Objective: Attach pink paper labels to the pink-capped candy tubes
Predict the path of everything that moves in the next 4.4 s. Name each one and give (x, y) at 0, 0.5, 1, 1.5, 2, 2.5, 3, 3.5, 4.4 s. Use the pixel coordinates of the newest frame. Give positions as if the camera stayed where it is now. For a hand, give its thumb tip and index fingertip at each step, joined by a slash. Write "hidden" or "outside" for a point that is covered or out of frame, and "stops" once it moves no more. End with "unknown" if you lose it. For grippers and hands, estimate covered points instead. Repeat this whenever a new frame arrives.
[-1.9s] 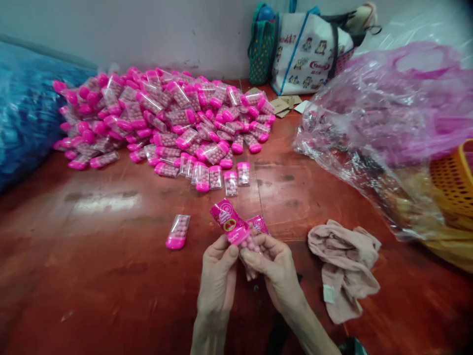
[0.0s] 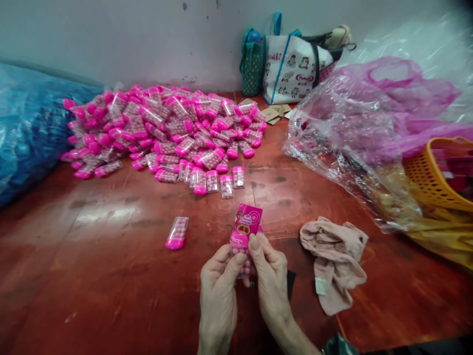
pink printed label: (247, 222) (265, 223) (262, 225) (264, 228) (253, 219) (254, 221) (253, 225) (229, 227) (231, 233)
left hand: (247, 253)/(248, 248) (259, 264)/(255, 244) (256, 259)/(245, 247) (255, 258)/(241, 237) (248, 247)/(236, 230) (247, 249)/(233, 230) (246, 259)/(244, 237) (229, 230)/(239, 235) (239, 240)/(240, 233)
right hand: (251, 239)/(243, 254) (250, 236)/(251, 236) (247, 240)/(246, 249) (249, 238)/(246, 251) (257, 237)/(251, 252) (252, 240)/(245, 242) (249, 243)/(244, 247) (238, 278)/(243, 226) (239, 260)/(236, 242)

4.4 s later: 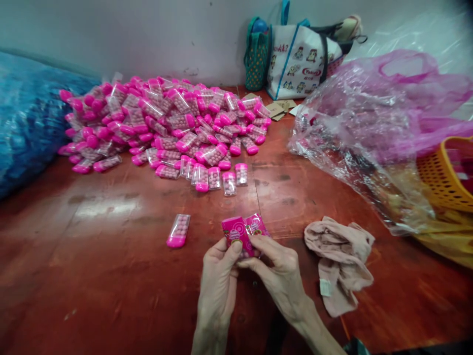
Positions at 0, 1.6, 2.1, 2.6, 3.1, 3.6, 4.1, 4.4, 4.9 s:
pink-capped candy tube: (179, 231) (179, 231) (179, 231) (179, 229) (215, 243) (207, 240) stops
pink printed label: (256, 226) (256, 226) (256, 226) (256, 226) (258, 242) (264, 239) (275, 239) (270, 241) (263, 245)
pale pink cloth: (340, 260) (344, 261) (348, 263) stops
right hand: (243, 260)/(241, 242) (357, 256)/(363, 241) unknown

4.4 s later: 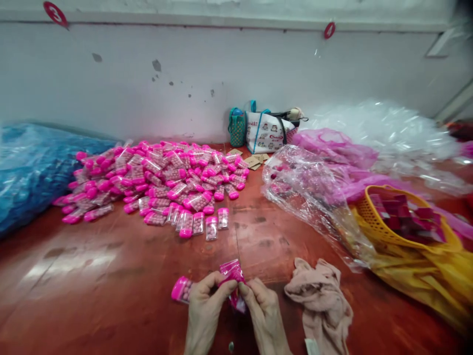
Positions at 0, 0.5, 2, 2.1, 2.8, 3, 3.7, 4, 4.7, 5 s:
pink-capped candy tube: (184, 291) (184, 291) (189, 294) (194, 295) (198, 306) (201, 305) (202, 301) stops
pink printed label: (234, 283) (231, 284) (144, 322) (146, 319) (167, 304) (171, 295) (181, 279) (181, 281) (185, 277) (183, 278)
left hand: (233, 281)/(228, 297) (225, 287)/(223, 291) (133, 322)/(127, 320) (134, 320)/(128, 318) (161, 306)/(155, 300) (169, 298)/(162, 287) (182, 292)/(193, 286) (185, 295)/(195, 286) (192, 290)/(199, 283) (194, 290)/(199, 282)
right hand: (241, 285)/(237, 302) (234, 292)/(236, 295) (192, 300)/(190, 298) (192, 305)/(195, 298) (190, 319)/(198, 308) (194, 315)/(201, 305) (197, 315)/(202, 299) (194, 315)/(201, 299) (195, 311)/(203, 296) (195, 311)/(203, 297)

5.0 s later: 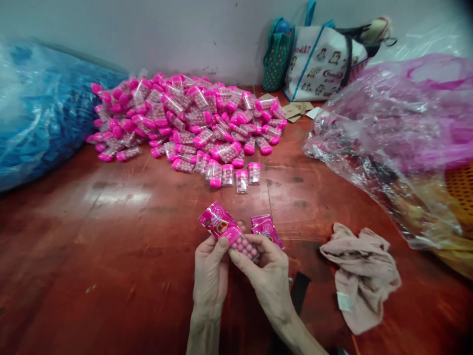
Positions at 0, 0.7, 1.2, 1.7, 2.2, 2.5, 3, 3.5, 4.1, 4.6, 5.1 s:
pink-capped candy tube: (241, 244) (237, 239) (233, 238) (234, 238) (232, 245) (230, 249) (231, 252) (233, 254) (235, 241) (237, 238) (243, 262)
pink printed label: (217, 222) (215, 219) (213, 216) (214, 216) (208, 224) (205, 228) (202, 227) (205, 229) (214, 218) (218, 214) (242, 224)
left hand: (231, 235)/(235, 228) (229, 233)/(234, 228) (223, 235)/(231, 235) (222, 232)/(231, 230) (223, 236)/(234, 232) (214, 235)/(227, 230) (209, 242)/(224, 230) (216, 248)/(227, 239) (224, 235)/(234, 229) (230, 236)/(239, 229) (247, 258)/(253, 252)
right hand: (235, 253)/(240, 241) (235, 250)/(231, 253) (238, 243)/(234, 256) (234, 248)/(231, 258) (233, 256)/(227, 258) (231, 258)/(224, 254) (234, 265)/(227, 256) (236, 267)/(227, 268) (237, 254)/(231, 251) (237, 249)/(231, 249) (255, 246)/(246, 249)

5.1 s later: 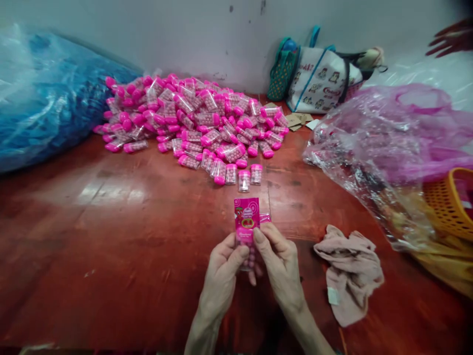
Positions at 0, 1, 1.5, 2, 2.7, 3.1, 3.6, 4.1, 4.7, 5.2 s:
pink-capped candy tube: (246, 249) (261, 247) (261, 243) (261, 238) (251, 227) (252, 232) (265, 237) (266, 244) (259, 248) (246, 240)
pink printed label: (247, 216) (278, 225) (267, 213) (261, 210) (240, 198) (237, 204) (242, 213) (240, 218) (241, 218) (231, 207)
left hand: (250, 246)/(255, 242) (266, 253)/(270, 254) (263, 239)/(266, 250) (259, 233)/(262, 236) (245, 214)/(251, 215) (249, 212)/(252, 212) (251, 225)/(263, 221) (262, 232)/(267, 229) (261, 230)/(266, 234) (242, 217)/(253, 219)
right hand: (259, 235)/(250, 239) (259, 237)/(257, 243) (271, 231)/(263, 245) (263, 238)/(257, 230) (251, 239)/(247, 230) (254, 242)/(249, 225) (259, 240)/(250, 232) (255, 249)/(245, 234) (247, 253)/(239, 236) (244, 253)/(235, 252)

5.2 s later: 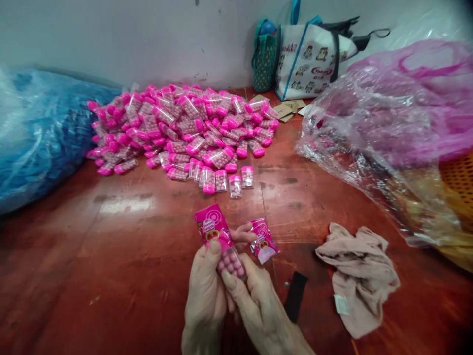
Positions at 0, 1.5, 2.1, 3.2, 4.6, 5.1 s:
pink-capped candy tube: (230, 261) (242, 260) (251, 263) (255, 246) (248, 275) (247, 275)
pink printed label: (212, 226) (242, 224) (239, 230) (218, 224) (223, 251) (223, 248)
left hand: (221, 238)/(235, 237) (236, 253)/(247, 256) (232, 239)/(233, 233) (215, 227)/(207, 218) (210, 242)/(210, 246) (209, 242)/(208, 245)
right hand: (229, 276)/(222, 273) (245, 247)/(238, 250) (251, 250)/(245, 253) (247, 249)/(241, 252) (239, 261)/(234, 265) (239, 252)/(234, 250)

